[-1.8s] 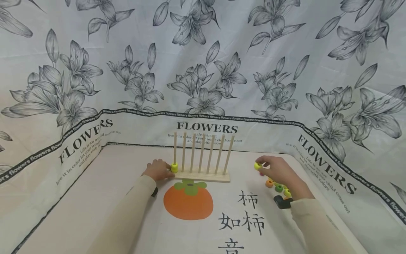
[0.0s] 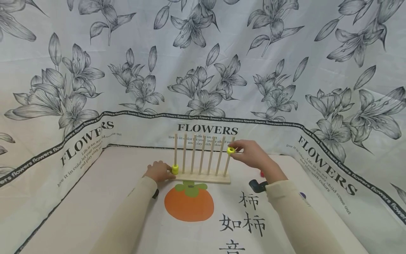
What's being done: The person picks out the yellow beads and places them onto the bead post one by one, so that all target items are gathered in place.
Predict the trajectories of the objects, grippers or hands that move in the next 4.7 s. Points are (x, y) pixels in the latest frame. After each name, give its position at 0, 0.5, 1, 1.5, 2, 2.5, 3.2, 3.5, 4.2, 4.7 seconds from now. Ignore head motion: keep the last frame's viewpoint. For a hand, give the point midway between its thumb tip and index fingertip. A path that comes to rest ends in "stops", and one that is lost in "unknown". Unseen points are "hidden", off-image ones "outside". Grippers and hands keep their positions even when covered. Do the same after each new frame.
yellow bead: (231, 150) (222, 147) (210, 142) (203, 137) (195, 133) (190, 130) (183, 130) (180, 129) (177, 131) (176, 134)
right hand: (235, 151) (226, 146) (215, 142) (207, 137) (200, 133) (194, 130) (188, 129) (186, 128) (182, 130) (181, 133)

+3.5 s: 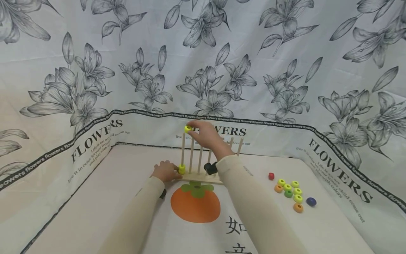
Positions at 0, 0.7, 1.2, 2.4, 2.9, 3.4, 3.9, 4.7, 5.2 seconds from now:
yellow bead: (188, 129) (184, 131) (183, 134) (182, 164) stops
right hand: (194, 128) (190, 130) (189, 134) (192, 134) (196, 135) (206, 137) (218, 141) (238, 150) (250, 156)

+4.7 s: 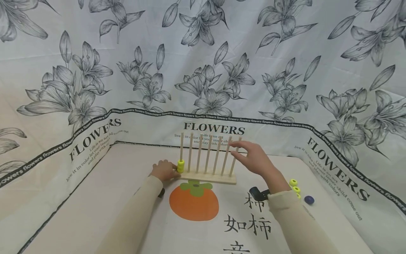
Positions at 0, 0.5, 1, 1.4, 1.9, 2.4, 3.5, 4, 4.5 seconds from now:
right hand: (237, 149) (248, 154) (259, 162) (267, 167) (275, 174) (283, 179) (299, 194) (301, 198) (302, 198)

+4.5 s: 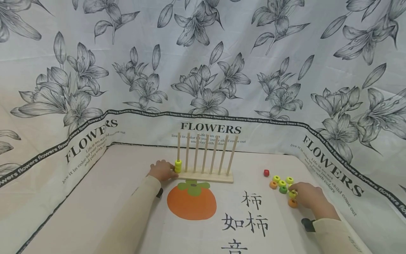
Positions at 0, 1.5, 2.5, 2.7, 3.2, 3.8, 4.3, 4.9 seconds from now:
yellow bead: (292, 194) (290, 188) (273, 178) (270, 176) (263, 171) (254, 162) (244, 154) (236, 147)
right hand: (298, 196) (294, 189) (276, 179) (273, 177) (266, 171) (258, 162) (248, 154) (241, 146)

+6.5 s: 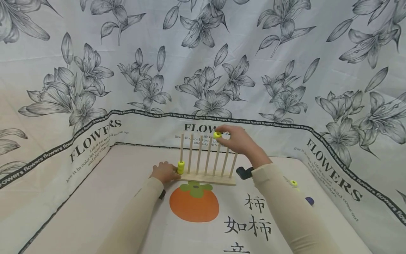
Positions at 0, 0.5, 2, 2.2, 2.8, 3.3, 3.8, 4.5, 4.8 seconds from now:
yellow bead: (217, 135) (208, 133) (185, 131) (184, 131) (183, 130) (183, 131) (182, 143) (181, 160) (181, 160)
right hand: (222, 135) (212, 133) (190, 131) (189, 130) (188, 130) (188, 131) (189, 134) (195, 135) (199, 135)

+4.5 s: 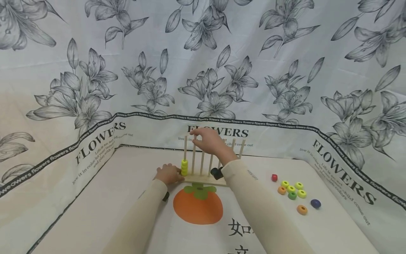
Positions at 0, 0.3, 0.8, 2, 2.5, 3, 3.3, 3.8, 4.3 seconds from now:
right hand: (198, 137) (202, 137) (212, 139) (239, 148) (247, 153) (256, 157) (260, 160) (270, 165) (280, 171)

